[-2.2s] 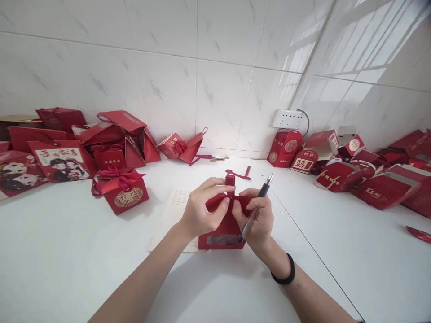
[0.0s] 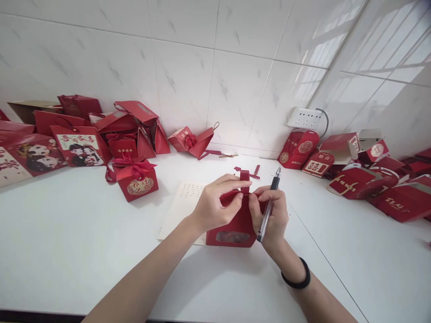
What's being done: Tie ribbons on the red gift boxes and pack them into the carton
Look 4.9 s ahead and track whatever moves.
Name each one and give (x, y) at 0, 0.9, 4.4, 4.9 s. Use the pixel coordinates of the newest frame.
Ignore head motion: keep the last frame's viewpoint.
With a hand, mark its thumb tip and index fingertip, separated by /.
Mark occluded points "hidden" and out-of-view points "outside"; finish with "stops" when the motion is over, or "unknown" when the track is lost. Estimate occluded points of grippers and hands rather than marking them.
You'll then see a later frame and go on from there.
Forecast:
clear pen with black grip: (269, 205) (267, 205) hidden (232, 209)

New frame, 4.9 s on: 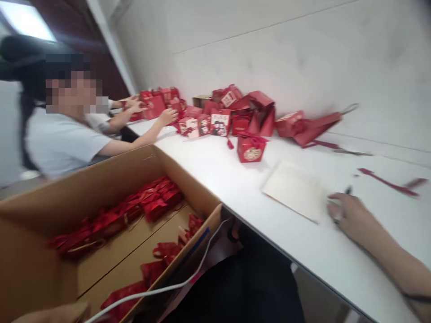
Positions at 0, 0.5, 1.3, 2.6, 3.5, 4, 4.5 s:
clear pen with black grip: (342, 205) (334, 202) (355, 199) (323, 189) (321, 189) (374, 190) (356, 190)
lined paper notepad: (296, 190) (294, 188) (302, 210) (298, 206) stops
right hand: (328, 203)/(327, 200) (318, 198)/(319, 191) (344, 181)/(318, 183) (295, 187)/(307, 194) (296, 188)/(308, 193) (335, 178)/(342, 192) (323, 176)/(321, 186)

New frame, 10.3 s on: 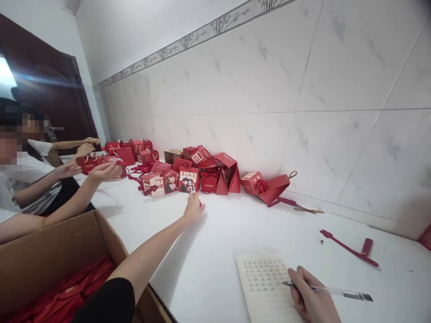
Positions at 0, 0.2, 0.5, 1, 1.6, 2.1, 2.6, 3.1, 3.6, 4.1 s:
clear pen with black grip: (329, 291) (326, 290) (322, 289) (316, 287) outside (262, 310) (250, 306) (253, 306) (252, 305) (258, 304)
red gift box with wedding couple portrait: (189, 180) (188, 179) (189, 181) (191, 186) (227, 314) outside outside outside outside outside
left hand: (202, 204)/(201, 194) (192, 186)/(184, 176) unknown

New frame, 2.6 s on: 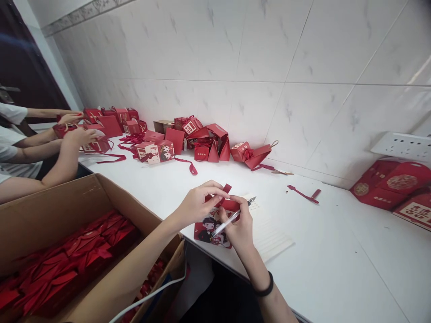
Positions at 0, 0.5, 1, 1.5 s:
left hand: (220, 196)/(229, 199) (213, 203)/(229, 196) stops

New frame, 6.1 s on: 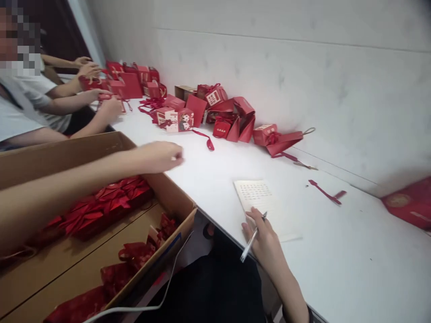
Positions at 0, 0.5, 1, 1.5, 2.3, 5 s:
clear pen with black grip: (253, 238) (301, 200) (288, 206) (288, 208) (288, 207) hidden
lined paper notepad: (265, 208) (261, 214) (252, 225) stops
red gift box with cartoon faces: (186, 120) (186, 120) (186, 120) (186, 120) (186, 120) (162, 153)
left hand: (195, 162)/(192, 165) (250, 190)/(250, 181) (245, 196)/(247, 188) (245, 196)/(247, 189) (245, 196)/(247, 189) (170, 110)/(175, 119)
right hand: (249, 224)/(248, 215) (280, 184)/(279, 194) (261, 194)/(268, 205) (263, 199)/(272, 210) (266, 203)/(274, 211) unknown

